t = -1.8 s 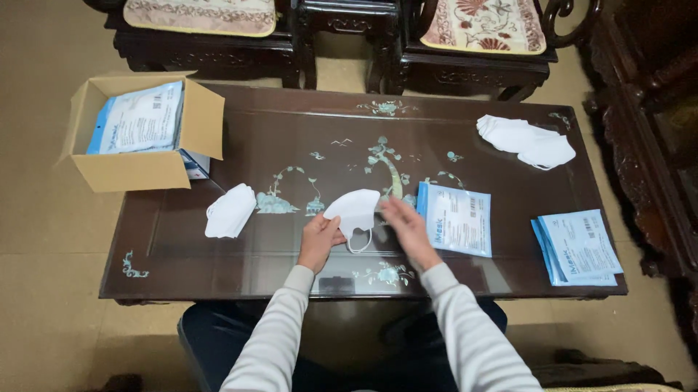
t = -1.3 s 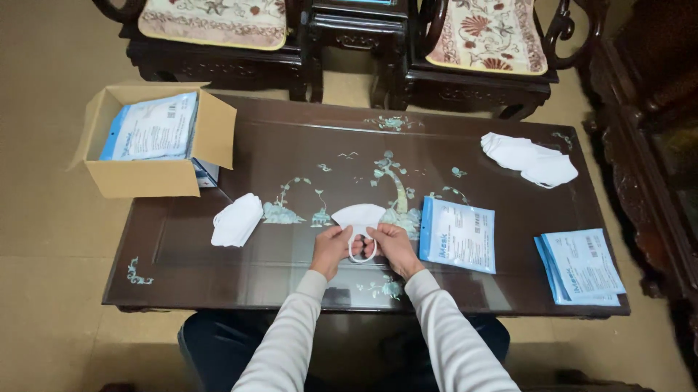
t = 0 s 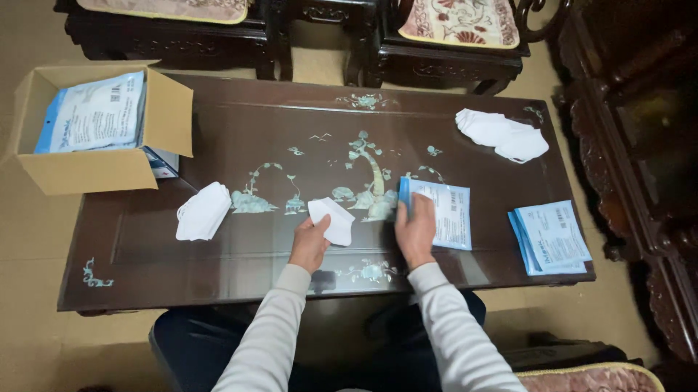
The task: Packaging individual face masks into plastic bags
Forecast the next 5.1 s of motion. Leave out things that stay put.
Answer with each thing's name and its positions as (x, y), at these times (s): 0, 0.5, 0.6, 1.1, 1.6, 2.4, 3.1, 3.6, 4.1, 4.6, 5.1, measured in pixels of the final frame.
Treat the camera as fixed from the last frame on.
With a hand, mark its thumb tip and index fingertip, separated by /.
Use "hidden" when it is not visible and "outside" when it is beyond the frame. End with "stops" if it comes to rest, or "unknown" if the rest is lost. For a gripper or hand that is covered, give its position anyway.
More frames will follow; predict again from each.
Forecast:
blue and white plastic mask bag: (436, 213) (434, 212) (415, 211) (365, 222) (361, 221) (361, 221) (360, 221) (418, 216) (433, 214) stops
white folded face mask: (203, 211) (203, 211) (203, 211) (203, 211) (203, 211) (203, 211) (203, 211) (203, 211) (203, 211) (203, 208) (309, 204)
left hand: (332, 213)/(328, 212) (330, 214)/(328, 211) (339, 217)/(337, 215) (337, 220)/(335, 218) (354, 213)/(346, 214) (350, 220)/(347, 222) (347, 223)/(339, 231) (306, 222)/(304, 215) (229, 207)/(223, 203) (209, 222)/(183, 216) (294, 211)/(288, 217)
right hand: (399, 203)/(408, 195) (407, 212)/(412, 214) (398, 216)/(401, 217) (345, 232)/(349, 232) (361, 222)/(372, 196) (357, 226)/(364, 201) (351, 226)/(359, 202) (410, 216)/(417, 197) (427, 213)/(433, 197) stops

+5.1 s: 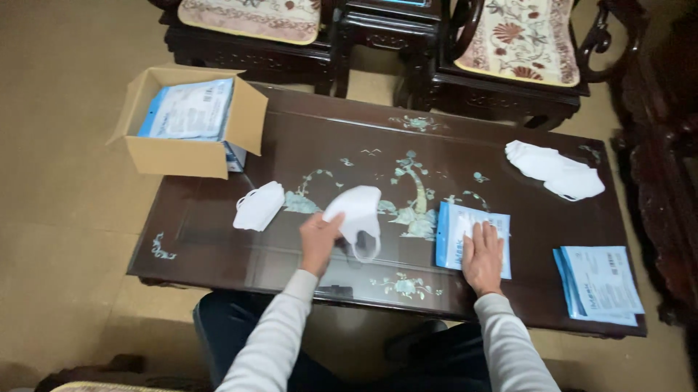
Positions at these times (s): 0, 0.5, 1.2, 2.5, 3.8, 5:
blue and white plastic mask bag: (473, 241) (473, 241) (473, 241) (473, 241) (422, 231) (392, 231)
white folded face mask: (356, 212) (380, 221) (380, 215) (373, 229) (387, 233) hidden
left hand: (341, 217)/(335, 222) (365, 227)/(365, 224) (374, 228)/(371, 229) (370, 224)/(366, 224) (385, 229)/(381, 229) (386, 231)/(376, 233)
right hand: (467, 238)/(475, 224) (441, 230)/(449, 216) (383, 231)/(382, 232) (400, 223)/(404, 219) (410, 238)/(411, 239) (389, 235)/(401, 211)

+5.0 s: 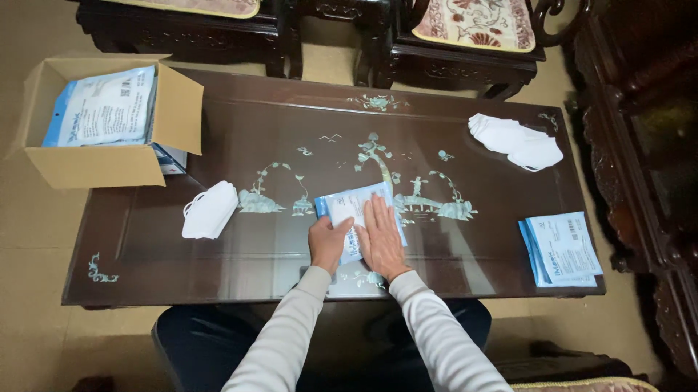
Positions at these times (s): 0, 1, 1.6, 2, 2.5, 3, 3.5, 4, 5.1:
blue and white plastic mask bag: (360, 221) (360, 222) (436, 217) (450, 218) stops
white folded face mask: (209, 210) (209, 210) (209, 210) (209, 210) (213, 210) (213, 206) (337, 210) (338, 204) (331, 216)
left hand: (353, 223)/(344, 225) (343, 219)/(343, 222) (294, 221)/(295, 219) (294, 221)/(294, 220) (206, 221)/(191, 213) (208, 223)/(197, 220) (325, 208)/(322, 207) (336, 215)/(332, 216) (332, 216)/(331, 213)
right hand: (356, 228)/(366, 201) (353, 233)/(356, 206) (426, 220)/(439, 200) (437, 223)/(447, 205) (432, 223)/(443, 206) (437, 222)/(451, 208) (352, 212)/(351, 210) (343, 218)/(341, 221) (349, 214)/(352, 208)

